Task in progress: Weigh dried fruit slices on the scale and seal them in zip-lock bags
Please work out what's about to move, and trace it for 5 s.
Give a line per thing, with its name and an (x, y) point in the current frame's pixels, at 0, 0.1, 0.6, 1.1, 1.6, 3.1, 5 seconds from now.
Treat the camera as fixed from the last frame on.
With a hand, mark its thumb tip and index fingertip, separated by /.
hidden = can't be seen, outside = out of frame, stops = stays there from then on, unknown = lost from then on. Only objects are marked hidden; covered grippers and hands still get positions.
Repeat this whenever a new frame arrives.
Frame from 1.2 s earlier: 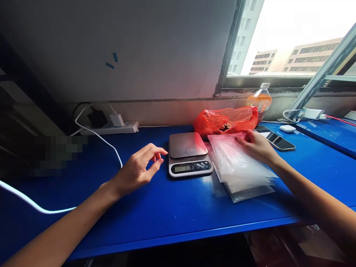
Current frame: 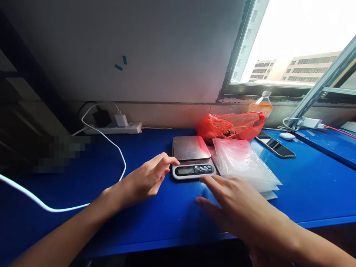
left hand: (164, 171)/(178, 164) (163, 169)/(176, 163) (159, 154)/(168, 146) (203, 173)/(210, 156) (210, 166)/(220, 159) (161, 134)/(165, 126) (148, 142)/(150, 135)
right hand: (200, 198)/(198, 187) (205, 189)/(202, 175) (246, 129)/(240, 132) (234, 133)/(226, 132) (181, 206)/(181, 177) (180, 208)/(181, 175) unknown

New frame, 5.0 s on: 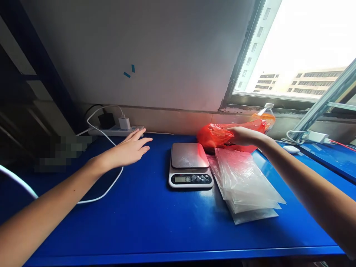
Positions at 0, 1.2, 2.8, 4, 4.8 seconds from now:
tan dried fruit slices: hidden (245, 132) (209, 149) (205, 146) (193, 153)
left hand: (148, 147)/(151, 140) (159, 164)/(162, 156) (159, 167)/(164, 159) (159, 169)/(164, 161) (154, 164)/(160, 157)

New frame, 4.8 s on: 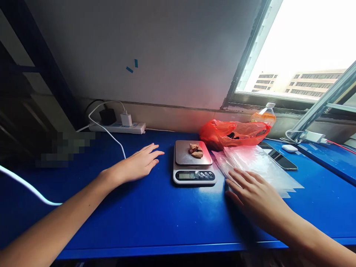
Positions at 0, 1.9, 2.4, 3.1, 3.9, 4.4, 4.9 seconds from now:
stack of clear zip-lock bags: (257, 168) (301, 158) (270, 169) (269, 171) (268, 160) (256, 157) (259, 176)
left hand: (157, 160)/(163, 154) (290, 181)/(252, 137) (276, 167)/(240, 129) (280, 162)/(251, 135) (270, 135)/(254, 127) (232, 133)/(211, 119) (226, 188)/(208, 156)

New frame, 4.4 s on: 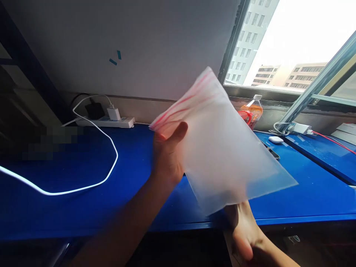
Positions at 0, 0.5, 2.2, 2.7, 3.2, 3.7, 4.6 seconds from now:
stack of clear zip-lock bags: (220, 145) (223, 163) (199, 174) (196, 177) (197, 176) (196, 174) (203, 173)
left hand: (193, 121)/(181, 110) (190, 174)/(181, 147) unknown

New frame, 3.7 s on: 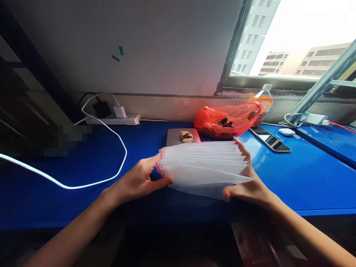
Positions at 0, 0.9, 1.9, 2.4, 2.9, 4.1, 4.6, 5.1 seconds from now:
stack of clear zip-lock bags: (203, 168) (211, 167) (243, 164) (246, 165) (245, 163) stops
large dark dried fruit slice: hidden hidden hidden hidden hidden hidden (235, 116) (226, 150)
left hand: (171, 181)/(171, 175) (182, 170)/(179, 170) (239, 134)/(237, 132) (225, 145)/(219, 140) (224, 141)/(216, 138) (154, 121)/(157, 115) (177, 143)/(182, 140) (224, 148)/(222, 146)
right hand: (221, 193)/(231, 144) (235, 170)/(233, 147) (284, 137)/(275, 138) (270, 139)/(254, 142) (260, 141)/(245, 142) (226, 122)/(226, 123) (238, 112)/(239, 117) unknown

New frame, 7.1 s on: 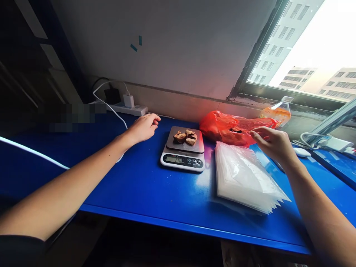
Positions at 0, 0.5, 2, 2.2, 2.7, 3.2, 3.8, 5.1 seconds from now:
red plastic bag: (235, 129) (235, 129) (231, 123) (238, 126) (233, 126) (233, 127) (233, 127) (247, 126)
small dried fruit slice: hidden hidden hidden hidden (174, 131) (181, 136) (181, 136) hidden
left hand: (158, 125)/(161, 123) (174, 135)/(175, 135) (249, 127)/(245, 124) (245, 122)/(246, 122) (174, 135)/(178, 132) (161, 131)/(161, 127) (163, 133)/(164, 129) (237, 143)/(241, 138)
right hand: (251, 136)/(252, 137) (250, 136)/(250, 138) (252, 138)/(250, 142) (252, 139)/(251, 142) (247, 139)/(248, 143) (245, 144)/(243, 148) (235, 152)/(231, 148) (246, 138)/(245, 136)

